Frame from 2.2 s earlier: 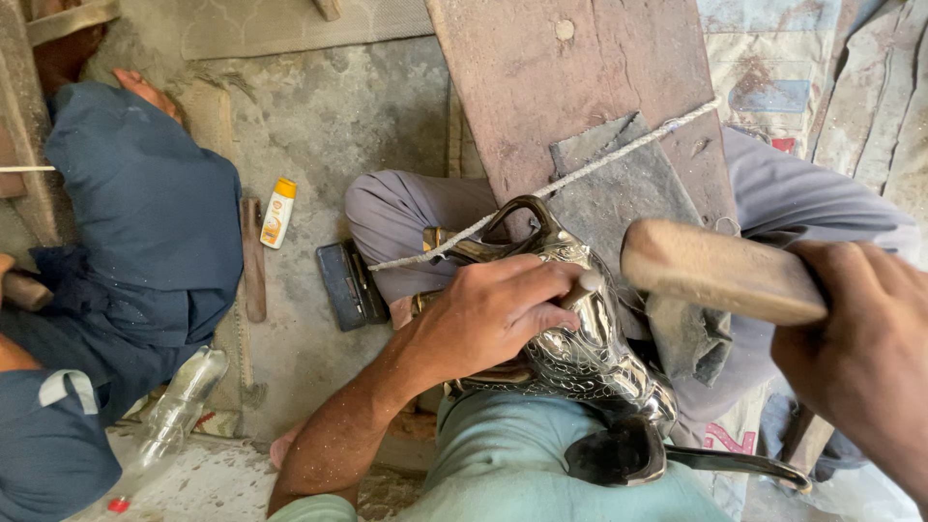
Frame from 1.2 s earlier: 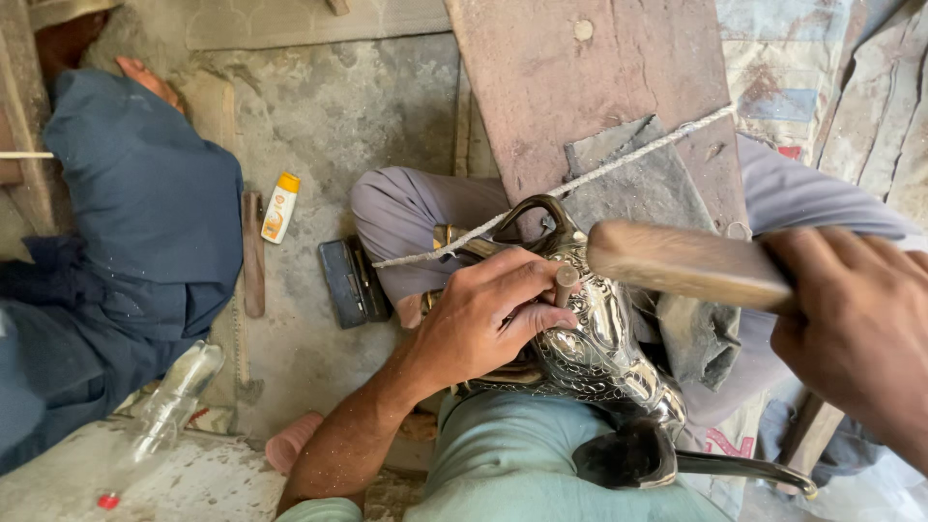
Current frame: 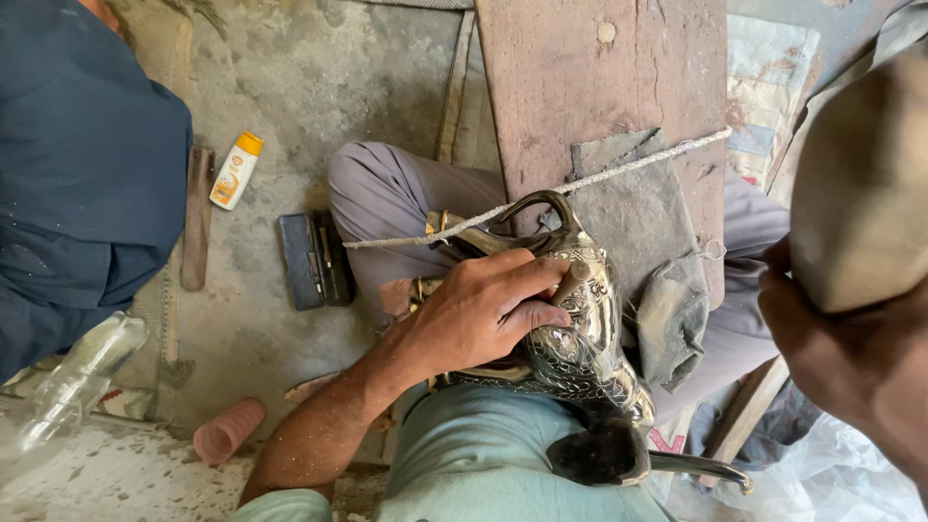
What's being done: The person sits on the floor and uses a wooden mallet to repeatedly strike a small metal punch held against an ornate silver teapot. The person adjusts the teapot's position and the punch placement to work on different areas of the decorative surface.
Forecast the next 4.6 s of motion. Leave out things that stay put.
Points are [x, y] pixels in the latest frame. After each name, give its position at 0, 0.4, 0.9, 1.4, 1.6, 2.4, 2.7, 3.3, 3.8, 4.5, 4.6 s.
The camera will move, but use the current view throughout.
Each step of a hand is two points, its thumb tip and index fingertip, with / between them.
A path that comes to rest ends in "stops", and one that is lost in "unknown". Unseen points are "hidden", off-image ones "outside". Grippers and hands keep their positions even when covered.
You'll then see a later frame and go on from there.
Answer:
wooden mallet: [863, 196] [713, 262] [725, 271] [800, 221] [735, 287] [782, 312] [824, 317] [678, 286] [695, 258] [714, 317] [733, 317]
small metal punch: [571, 280] [564, 289] [561, 295] [592, 291] [586, 300] [523, 306] [547, 293] [539, 290] [551, 298] hidden hidden
ornate silver teapot: [580, 336] [577, 342] [578, 343] [574, 355] [574, 356] [578, 337] [593, 339] [589, 346] [583, 341] [586, 351] [589, 348]
left hand: [566, 324]/[567, 279] [568, 327]/[559, 287] [566, 328]/[571, 282] [578, 330]/[589, 284] [577, 334]/[587, 296] [550, 332]/[536, 284] [586, 309]/[559, 280] [573, 309]/[554, 291] [580, 314]/[567, 285] [585, 325]/[574, 306] [588, 313]/[573, 300]
right hand: [763, 284]/[776, 252] [776, 288]/[780, 234] [806, 309]/[795, 236] [782, 290]/[826, 231] [816, 327]/[817, 273] [713, 341]/[734, 332] [782, 363]/[852, 296] [805, 305]/[793, 217] [855, 301]/[813, 217] [873, 363]/[835, 273] [883, 351]/[856, 277]

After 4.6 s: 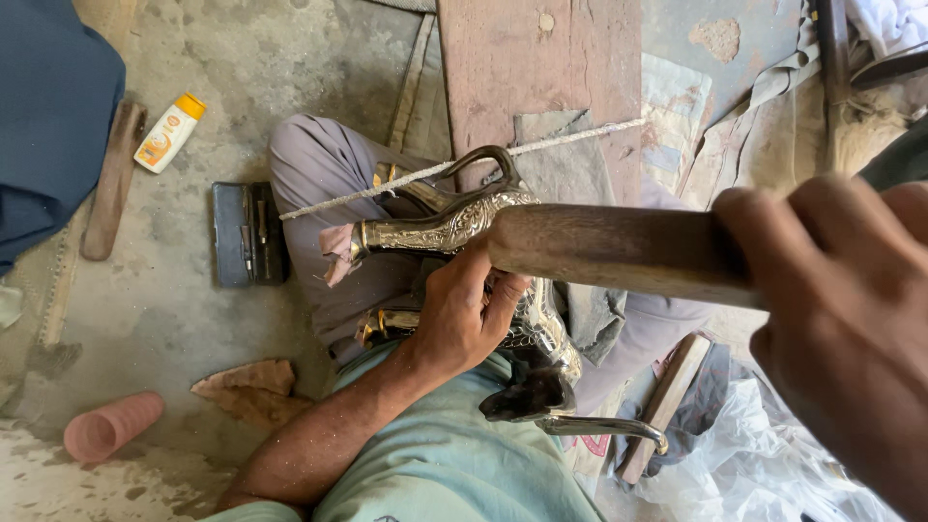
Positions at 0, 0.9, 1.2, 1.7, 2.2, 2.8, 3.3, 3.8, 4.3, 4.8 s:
wooden mallet: [652, 254] [646, 258] [649, 242] [617, 261] [550, 262] [565, 277] [587, 291] [610, 271] [798, 172] [632, 269]
small metal punch: hidden hidden [510, 275] hidden hidden hidden hidden hidden [503, 302] [473, 277]
ornate silver teapot: [526, 304] [531, 307] [532, 309] [534, 312] [540, 322] [535, 333] [510, 245] [524, 309] [518, 278] [519, 312]
left hand: [526, 270]/[514, 258] [527, 283]/[522, 257] [528, 282]/[517, 266] [527, 295]/[522, 271] [518, 295]/[521, 269] [506, 297]/[509, 266] [519, 314]/[519, 293] [528, 319]/[530, 295] [520, 312]/[514, 290] [526, 319]/[525, 300]
right hand: [764, 272]/[743, 203] [754, 277]/[738, 205] [748, 268]/[723, 205] [670, 268]/[650, 222] [632, 260]/[631, 227] [642, 263]/[652, 220] [651, 281]/[647, 238] [700, 273]/[686, 219] [719, 278]/[707, 227] [720, 263]/[717, 203]

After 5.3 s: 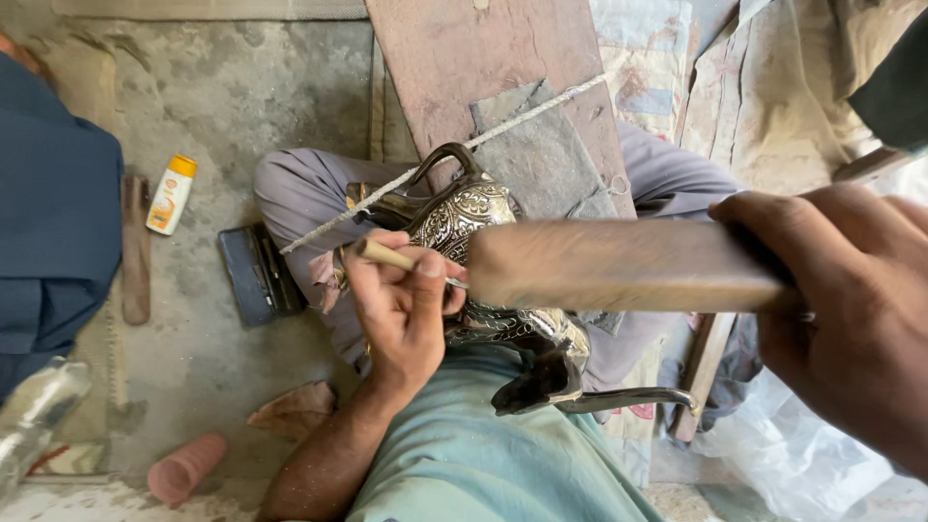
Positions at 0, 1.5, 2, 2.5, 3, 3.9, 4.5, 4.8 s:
wooden mallet: [652, 267] [670, 286] [659, 255] [639, 295] [662, 260] [653, 276] [627, 324] [640, 295]
small metal punch: [399, 261] [481, 259] [476, 263] [472, 266] [468, 269] hidden hidden hidden
ornate silver teapot: [500, 304] [515, 261] [517, 287] [499, 244] [500, 238] [491, 254] [494, 249] [509, 251]
left hand: [432, 269]/[408, 247] [509, 271]/[497, 246] [526, 305]/[528, 268] [515, 317]/[520, 274] [516, 291]/[487, 258] [504, 308]/[502, 296] [504, 314]/[510, 284] [520, 318]/[512, 274]
right hand: [767, 292]/[729, 201] [751, 309]/[739, 219] [712, 278]/[724, 184] [704, 300]/[734, 215] [758, 281]/[746, 196] [723, 290]/[727, 222] [731, 320]/[715, 232] [716, 296]/[699, 218]

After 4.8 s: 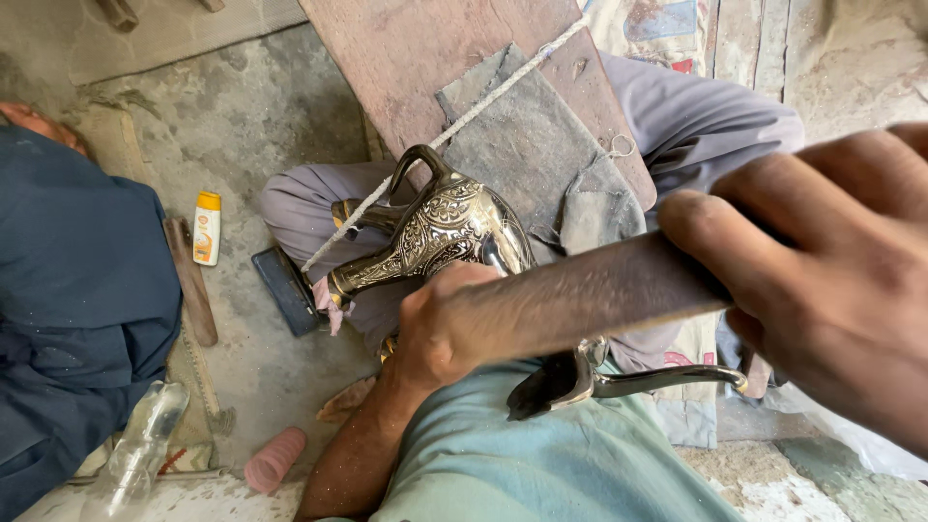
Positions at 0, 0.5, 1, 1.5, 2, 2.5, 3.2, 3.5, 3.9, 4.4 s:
wooden mallet: [609, 293] [676, 238] [748, 211] [727, 235] [724, 270] [744, 250] [825, 225] [826, 237] [824, 247] [802, 225]
small metal punch: hidden hidden [538, 294] [544, 302] [546, 301] [544, 279] [562, 294] [563, 299] [562, 286] [535, 277]
ornate silver teapot: [478, 254] [491, 264] [512, 264] [512, 264] [505, 262] [514, 264] [515, 257] [513, 257] [520, 258] [521, 254]
left hand: [502, 323]/[484, 279] [529, 305]/[519, 271] [544, 319]/[546, 287] [545, 326]/[561, 285] [538, 325]/[560, 284] [552, 310]/[553, 273] [557, 324]/[580, 283] [556, 327]/[583, 281] [557, 315]/[583, 275] [548, 303]/[548, 265]
right hand: [715, 276]/[661, 194] [775, 267]/[755, 170] [726, 267]/[735, 211] [716, 257]/[743, 206] [747, 289]/[750, 220] [759, 281]/[767, 216] [720, 253]/[724, 242] [729, 275]/[732, 225] [738, 258]/[757, 218] [728, 241]/[744, 196]

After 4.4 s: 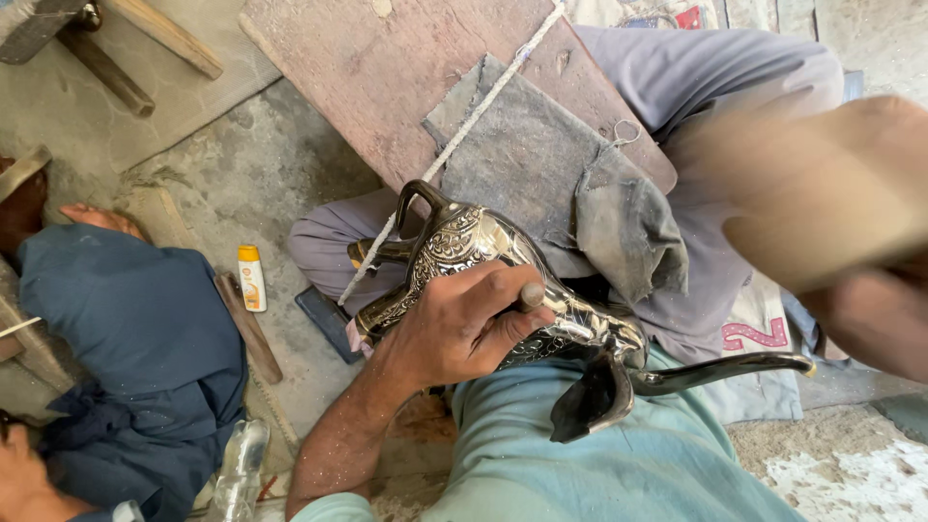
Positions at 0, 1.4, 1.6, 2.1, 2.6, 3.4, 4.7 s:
wooden mallet: [812, 196] [650, 271] [676, 256] [582, 263] [710, 228] [702, 250] [754, 287]
small metal punch: [528, 297] hidden [444, 291] [468, 287] [494, 283] [555, 287] [572, 278]
ornate silver teapot: [510, 276] [515, 317] [505, 313] [512, 331] [527, 314] [553, 306] [554, 298]
left hand: [548, 320]/[537, 283] [535, 324]/[534, 291] [476, 301]/[460, 277] [491, 315]/[489, 302] [533, 301]/[516, 262] [576, 298]/[567, 263] [585, 312]/[588, 265]
right hand: [732, 225]/[739, 174] [751, 302]/[741, 240] [753, 284]/[752, 208] [601, 248]/[589, 197] [785, 273]/[801, 191] [806, 274]/[797, 188] [817, 303]/[816, 230]

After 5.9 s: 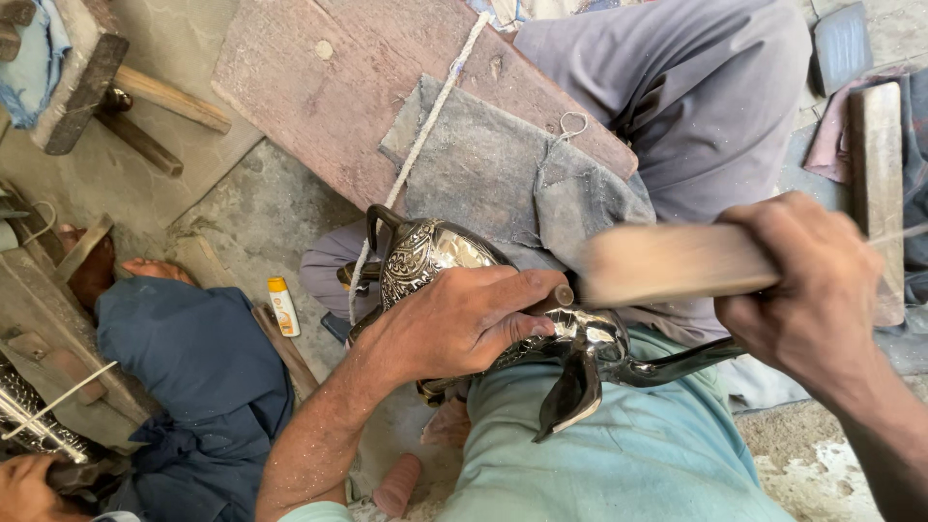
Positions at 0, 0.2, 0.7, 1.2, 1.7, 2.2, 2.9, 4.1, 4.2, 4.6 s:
wooden mallet: [689, 264] [707, 260] [729, 249] [659, 233] [732, 174] [581, 243] [671, 215] [621, 266] [700, 184] [790, 236]
small metal punch: [558, 297] [559, 299] [524, 302] [508, 292] [396, 314] [463, 324] [458, 327] [464, 319] [470, 318] [480, 307]
ornate silver teapot: [493, 290] [489, 290] [487, 293] [453, 308] [433, 321] [425, 310] [423, 315] [430, 308] [435, 307] [444, 304]
left hand: [548, 330]/[559, 283] [548, 331]/[562, 280] [535, 333]/[532, 293] [514, 325]/[506, 286] [417, 321]/[395, 294] [482, 335]/[460, 313] [474, 350]/[458, 317] [478, 343]/[466, 306] [485, 341]/[469, 303] [490, 337]/[478, 302]
right hand: [719, 265]/[728, 217] [716, 272]/[734, 228] [731, 264]/[745, 216] [716, 242]/[694, 191] [763, 273]/[776, 161] [684, 255]/[561, 184] [667, 301]/[644, 187] [719, 271]/[630, 192] [746, 271]/[684, 175] [857, 255]/[851, 171]

